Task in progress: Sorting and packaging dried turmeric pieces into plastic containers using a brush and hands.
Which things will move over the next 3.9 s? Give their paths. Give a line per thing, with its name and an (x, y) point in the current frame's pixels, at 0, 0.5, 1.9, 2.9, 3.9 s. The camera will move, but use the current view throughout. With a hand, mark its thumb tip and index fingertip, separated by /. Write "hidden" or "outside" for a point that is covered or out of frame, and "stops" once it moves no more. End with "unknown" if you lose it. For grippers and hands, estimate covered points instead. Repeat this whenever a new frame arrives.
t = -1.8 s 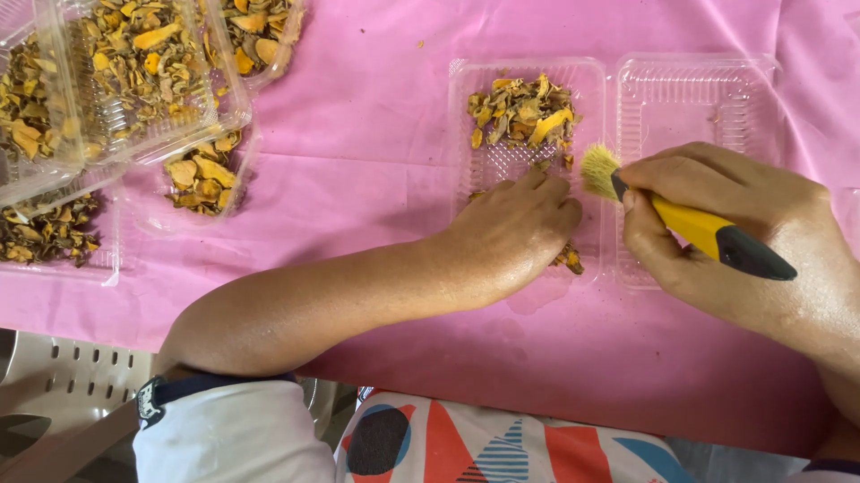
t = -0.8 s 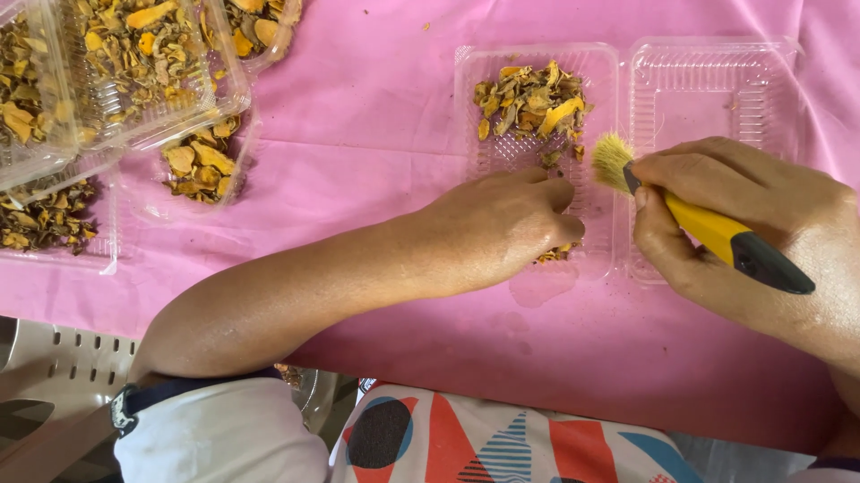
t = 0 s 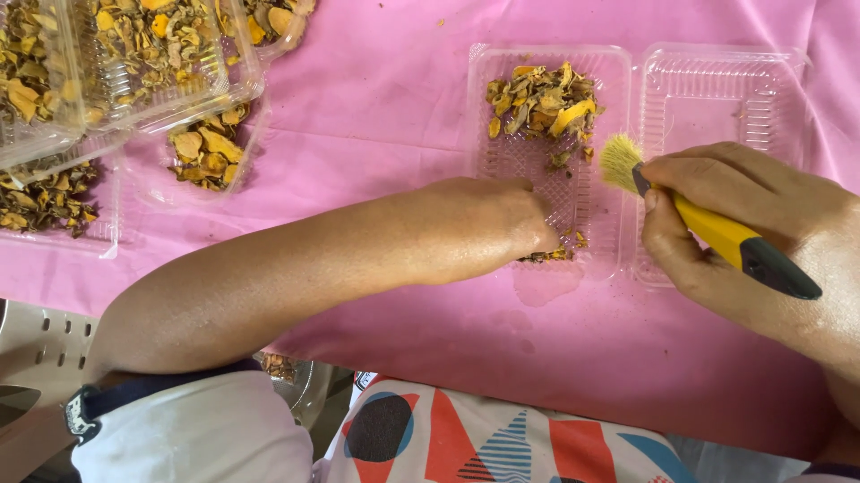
yellow paintbrush with black handle tip: (707, 224) (701, 225) (746, 257) (707, 252) (855, 255)
pinch of dried turmeric pieces: hidden hidden (544, 189) (542, 146) (558, 65)
left hand: (492, 238)/(500, 261) (488, 237)/(504, 262) (539, 212)/(556, 197) (553, 173)/(570, 150) (514, 76)/(594, 26)
right hand: (670, 187)/(647, 177) (665, 192)/(648, 182) (662, 226)/(646, 212) (641, 237)/(618, 208) (776, 215)/(749, 171)

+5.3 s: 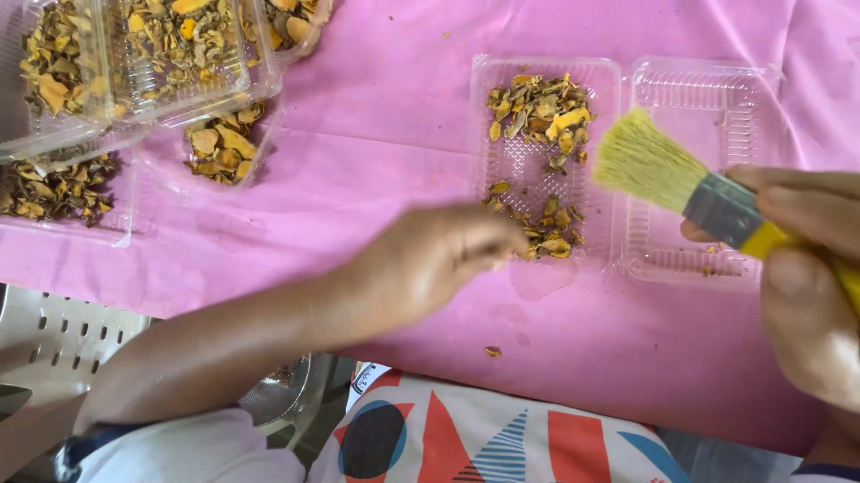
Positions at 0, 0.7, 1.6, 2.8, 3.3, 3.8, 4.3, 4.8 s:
yellow paintbrush with black handle tip: (793, 252) (746, 168) (691, 162) (745, 237) (777, 201) (758, 236) (788, 263) (783, 213)
left hand: (493, 264)/(523, 250) (527, 80)/(570, 78) (518, 249)/(554, 257) (551, 189)/(560, 192) (545, 175)/(559, 174) (544, 162)/(557, 163) (546, 168)/(563, 167) (558, 197)/(572, 187)
right hand: (784, 271)/(768, 200) (687, 134)/(674, 119) (655, 131)/(645, 124) (668, 209)/(647, 188) (699, 174)/(670, 156) (686, 203)/(664, 170) (696, 234)/(667, 206) (719, 193)/(690, 169)

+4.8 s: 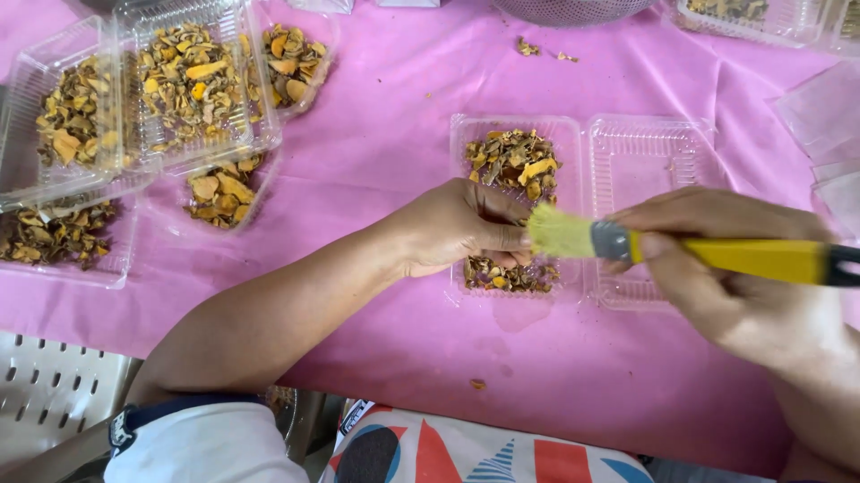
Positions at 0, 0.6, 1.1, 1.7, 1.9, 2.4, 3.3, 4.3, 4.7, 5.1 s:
yellow paintbrush with black handle tip: (705, 252) (766, 221) (752, 215) (737, 217) (704, 229) (640, 228) (625, 226) (693, 237) (716, 263) (742, 251)
pinch of dried turmeric pieces: (529, 228) (518, 174) hidden hidden hidden hidden hidden hidden hidden hidden
left hand: (529, 240)/(541, 231) (517, 182)/(528, 177) (506, 158)/(509, 149) (483, 125)/(508, 143) (512, 211)/(503, 210) (498, 272)/(522, 284) (504, 277)/(505, 294) (498, 275)/(503, 262) (533, 218)/(541, 199) (533, 211)/(541, 194)
right hand: (654, 237)/(630, 216) (689, 190)/(664, 183) (689, 181)/(669, 171) (681, 186)/(666, 170) (649, 205)/(632, 195) (608, 209)/(594, 208) (600, 212)/(586, 206) (641, 205)/(621, 194) (649, 241)/(628, 220) (667, 225)/(642, 207)

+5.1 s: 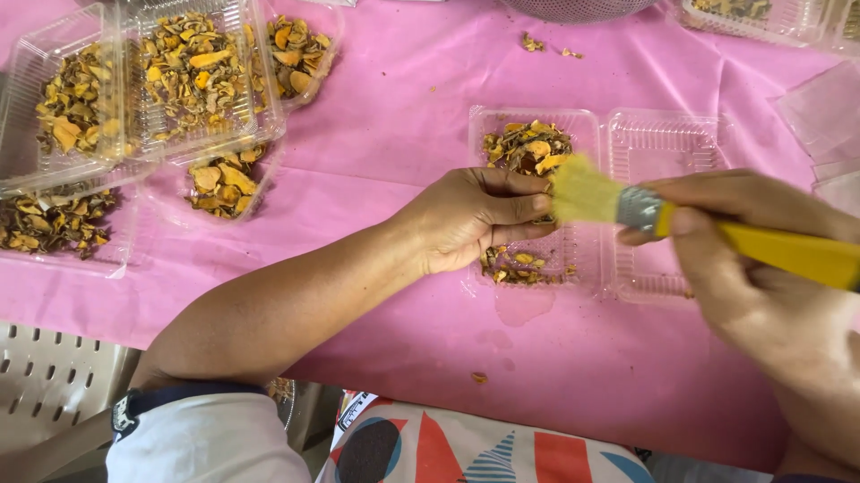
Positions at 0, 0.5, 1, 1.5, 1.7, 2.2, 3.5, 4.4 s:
yellow paintbrush with black handle tip: (746, 240) (701, 247) (705, 230) (701, 235) (763, 190) (779, 180) (653, 185) (613, 215)
pinch of dried turmeric pieces: (548, 205) (542, 188) (545, 192) (539, 185) (550, 189) (557, 135) hidden hidden
left hand: (536, 203)/(543, 187) (526, 196)/(530, 180) (530, 200)/(530, 182) (521, 193)/(526, 174) (535, 191)/(540, 175) (554, 133)/(569, 126) (475, 218)/(486, 226) (467, 266)/(478, 283)
right hand: (672, 214)/(647, 197) (642, 230)/(620, 221) (638, 217)/(616, 204) (638, 215)/(614, 204) (705, 165)/(684, 140) (724, 151)/(707, 138) (597, 186)/(583, 175) (581, 214)/(564, 198)

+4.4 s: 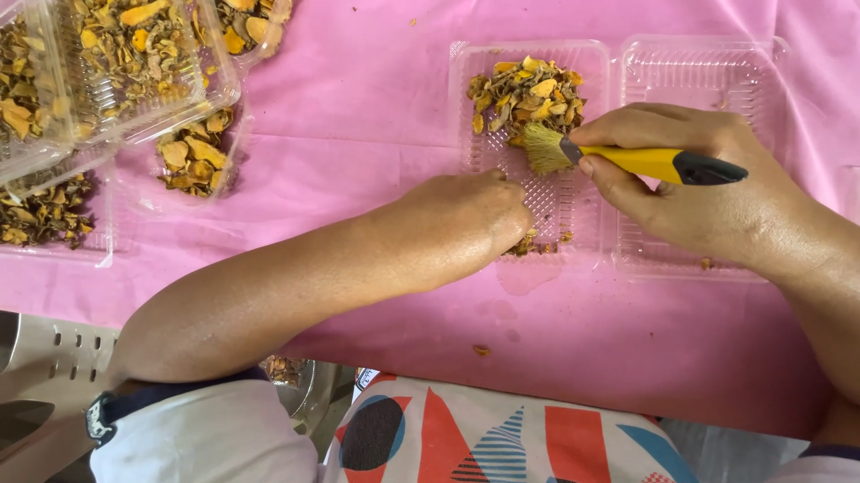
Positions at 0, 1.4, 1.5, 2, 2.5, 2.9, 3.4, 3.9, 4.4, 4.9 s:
yellow paintbrush with black handle tip: (634, 160) (637, 148) (634, 145) (717, 152) (734, 142) (776, 85) (825, 83) (739, 125) (624, 177) (619, 180)
pinch of dried turmeric pieces: hidden hidden hidden (533, 105) (528, 114) (534, 51) hidden hidden hidden hidden
left hand: (465, 228)/(478, 246) (444, 249)/(473, 245) (447, 237)/(475, 233) (528, 137)/(542, 111) (519, 140)/(537, 95) (540, 63)/(544, 23) (505, 49)/(530, 56) (515, 102)/(523, 105) (472, 214)/(490, 235) (450, 212)/(464, 225)
right hand: (594, 161)/(573, 142) (592, 151)/(580, 131) (592, 145)/(580, 127) (647, 141)/(628, 108) (651, 120)/(634, 92) (709, 62)/(697, 45) (750, 53)/(730, 31) (662, 111)/(644, 96) (586, 159)/(570, 151) (582, 165)/(565, 152)

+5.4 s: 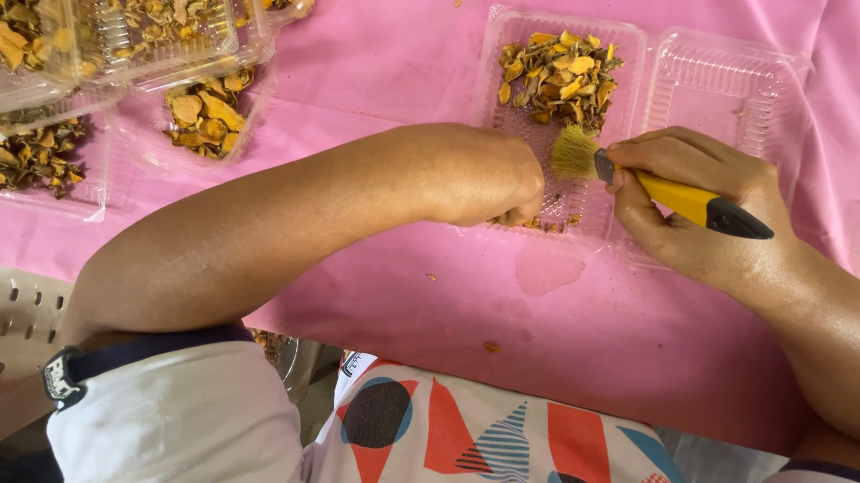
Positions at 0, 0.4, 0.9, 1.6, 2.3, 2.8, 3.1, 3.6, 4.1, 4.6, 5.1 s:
yellow paintbrush with black handle tip: (661, 190) (657, 192) (688, 182) (740, 207) (762, 155) (625, 173) (630, 125) (589, 172) (624, 218) (608, 218) (717, 342)
left hand: (458, 186)/(486, 204) (476, 203)/(483, 211) (528, 197)/(514, 196) (546, 130)/(550, 114) (516, 41)/(579, 16) (455, 215)/(470, 218) (462, 253)/(474, 251) (459, 244)/(471, 242) (465, 266)/(481, 262) (467, 262)/(475, 263) (442, 209)/(456, 216)
right hand: (626, 170)/(609, 159) (623, 174)/(609, 159) (637, 164)/(625, 145) (660, 180)/(644, 158) (682, 130)/(671, 119) (559, 184)/(542, 178) (549, 139)/(543, 129) (547, 183)/(518, 159) (590, 234)/(583, 237) (573, 232)/(566, 224) (636, 356)/(597, 271)

